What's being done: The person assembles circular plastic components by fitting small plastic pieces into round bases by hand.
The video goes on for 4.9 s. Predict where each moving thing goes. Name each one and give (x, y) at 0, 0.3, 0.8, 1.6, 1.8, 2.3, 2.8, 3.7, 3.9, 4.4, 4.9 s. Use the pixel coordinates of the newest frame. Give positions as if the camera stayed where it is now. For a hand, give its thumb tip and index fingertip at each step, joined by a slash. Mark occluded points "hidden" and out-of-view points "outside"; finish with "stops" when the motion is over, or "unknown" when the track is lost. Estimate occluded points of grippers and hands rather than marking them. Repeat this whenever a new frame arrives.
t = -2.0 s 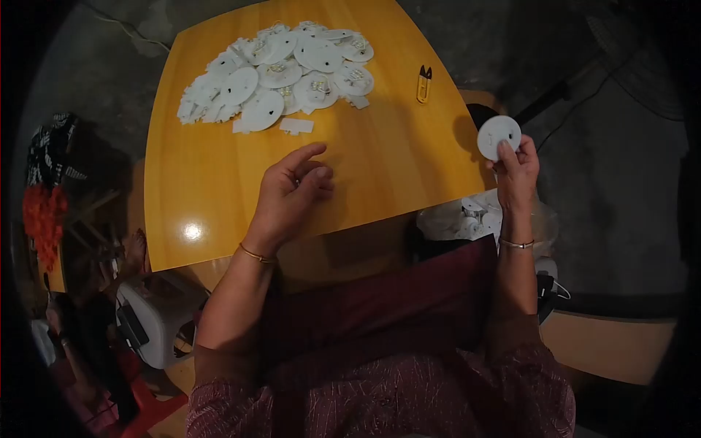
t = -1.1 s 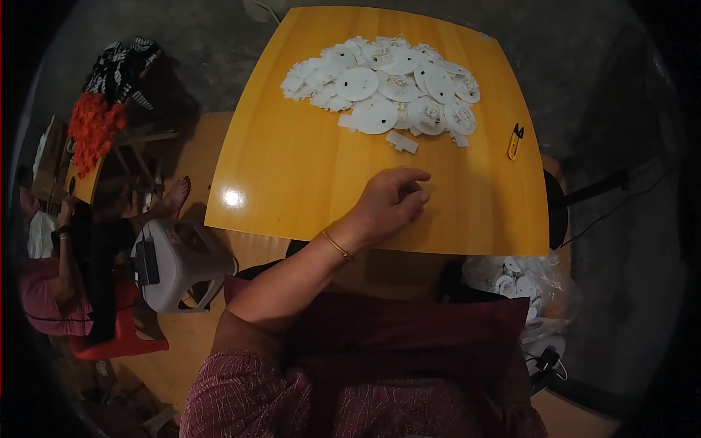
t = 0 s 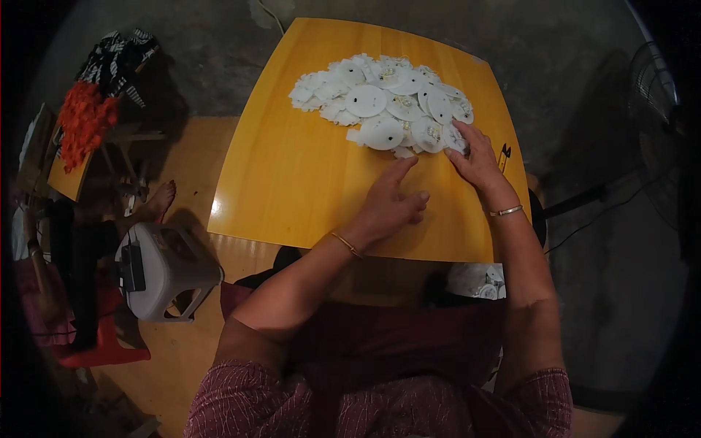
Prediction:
white round plastic base: (453, 137) (451, 162) (471, 175) (431, 198) (430, 198) (428, 195) (428, 218) stops
left hand: (426, 196)/(416, 163) (426, 197)/(416, 162) (427, 198)/(425, 179) (433, 201)/(436, 188) (432, 201)/(435, 190) (434, 199)/(436, 188) (439, 215)/(443, 197) (442, 210)/(447, 197) (442, 210)/(446, 199) (436, 208)/(439, 192) (441, 215)/(442, 199)
right hand: (451, 155)/(458, 124) (445, 173)/(460, 149) (479, 177)/(476, 162) (464, 195)/(457, 186) (458, 197)/(456, 189) (445, 204)/(449, 205) (445, 210)/(447, 206) (446, 212)/(451, 212) (446, 215)/(452, 214) (440, 212)/(449, 214) (449, 205)/(456, 199)

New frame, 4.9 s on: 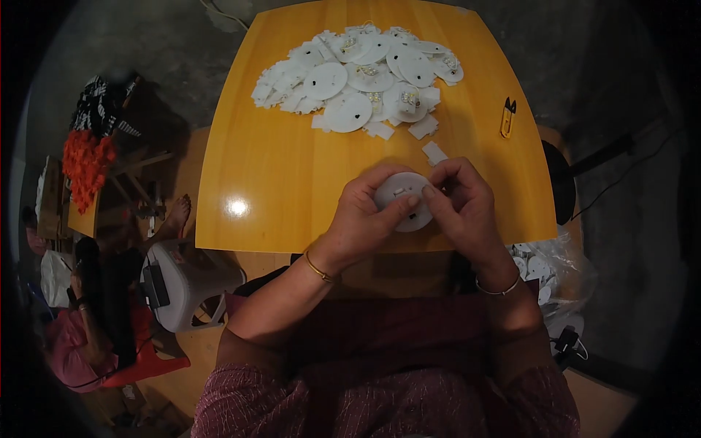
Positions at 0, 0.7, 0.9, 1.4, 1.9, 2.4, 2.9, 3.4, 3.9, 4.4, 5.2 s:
left hand: (418, 201)/(418, 181) (411, 196)/(415, 179) (411, 198)/(417, 184) (412, 201)/(414, 183) (406, 194)/(407, 169) (412, 202)/(418, 179) (413, 197)/(424, 180) (411, 199)/(420, 182) (409, 193)/(412, 164) (413, 197)/(418, 175) (407, 195)/(411, 175)
right hand: (427, 188)/(435, 179) (427, 190)/(435, 184) (424, 197)/(431, 191) (424, 205)/(433, 198) (423, 196)/(432, 194) (421, 201)/(425, 194) (421, 200)/(425, 198) (422, 204)/(428, 203) (422, 194)/(428, 196) (425, 197)/(432, 189) (422, 198)/(430, 198)

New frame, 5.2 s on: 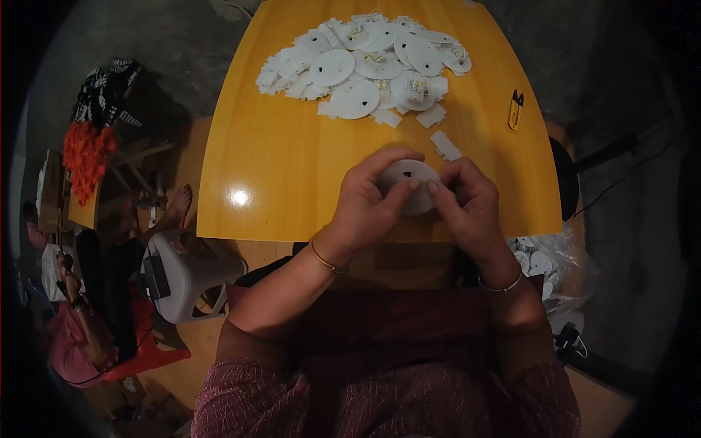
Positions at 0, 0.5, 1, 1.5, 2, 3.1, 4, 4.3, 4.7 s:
left hand: (416, 184)/(420, 163) (416, 181)/(421, 154) (416, 183)/(424, 162) (416, 182)/(418, 155) (420, 194)/(426, 164) (414, 189)/(411, 146) (419, 186)/(424, 168) stops

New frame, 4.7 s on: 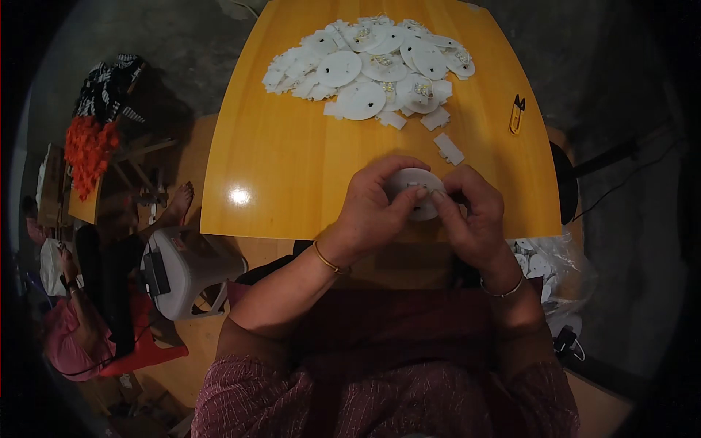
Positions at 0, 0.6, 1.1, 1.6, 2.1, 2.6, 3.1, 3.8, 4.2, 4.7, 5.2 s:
white round plastic base: (415, 194) (425, 191) (425, 197) (420, 191) (419, 193) (418, 185) (422, 187) (412, 188) (414, 181) (422, 181) (417, 186)
left hand: (422, 191)/(425, 172) (425, 197)/(429, 166) (425, 195)/(432, 168) (425, 187)/(434, 165) (421, 187)/(430, 166) (419, 182)/(424, 154) (422, 186)/(427, 165) (418, 185)/(422, 168) (417, 183)/(419, 160) stops
right hand: (439, 195)/(446, 193) (442, 182)/(449, 174) (439, 187)/(441, 184) (434, 187)/(439, 185) (434, 191)/(439, 189) (434, 186)/(440, 183) (443, 179)/(448, 172) (433, 190)/(442, 187) (435, 184)/(444, 183) (436, 186)/(445, 184) (429, 191)/(437, 191)

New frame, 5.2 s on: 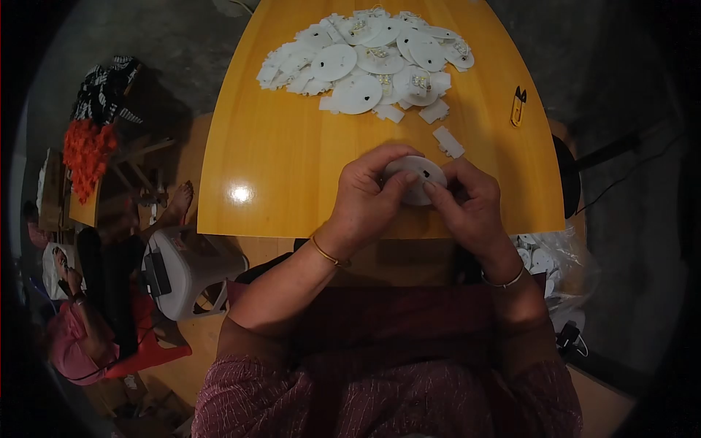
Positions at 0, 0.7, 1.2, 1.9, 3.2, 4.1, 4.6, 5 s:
white round plastic base: (415, 181) (425, 177) (419, 181) (421, 187) (581, 218) hidden hidden hidden
small white rectangular plastic cover: (448, 142) (448, 142) (448, 142) (448, 142) (448, 142) (448, 142) (448, 142) (414, 117)
left hand: (412, 176)/(418, 154) (418, 179)/(419, 151) (420, 181)/(426, 160) (421, 186)/(426, 166) (418, 186)/(422, 169) (421, 186)/(421, 169) (424, 202)/(423, 181) (399, 206)/(396, 187)
right hand: (428, 186)/(437, 186) (443, 169)/(448, 165) (432, 180)/(438, 177) (440, 190)/(449, 190) (589, 231)/(587, 230) (551, 300)/(551, 300) (489, 161)/(492, 145) (411, 117)/(407, 102)

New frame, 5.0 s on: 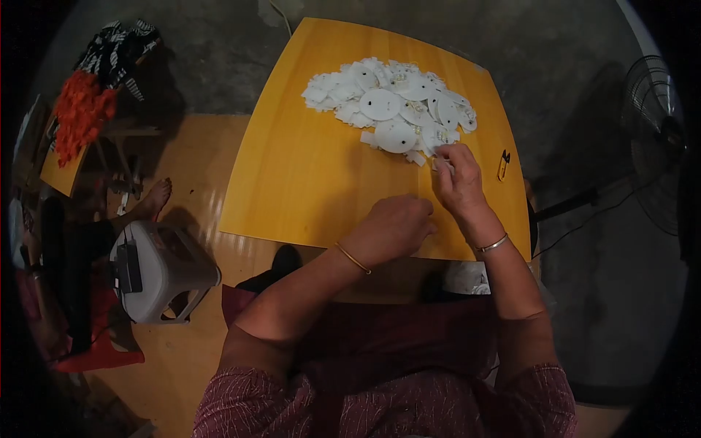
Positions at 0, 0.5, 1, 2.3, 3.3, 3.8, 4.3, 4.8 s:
white round plastic base: (395, 136) (402, 142) (453, 183) (443, 208) (435, 215) (437, 201) (436, 211) (434, 209)
small white rectangular plastic cover: (439, 164) (446, 165) (453, 166) stops
left hand: (430, 229)/(426, 215) (424, 234)/(423, 218) (427, 202)/(426, 183) (452, 209)/(455, 180) (446, 210)/(451, 197) (447, 202)/(446, 181) (448, 212)/(450, 199) (446, 208)/(448, 192)
right hand: (438, 164)/(439, 152) (415, 155)/(406, 141) (471, 191)/(463, 189) (461, 205)/(464, 197) (451, 220)/(456, 218) (456, 208)/(461, 207) (453, 215)/(461, 213) (452, 215)/(458, 215)

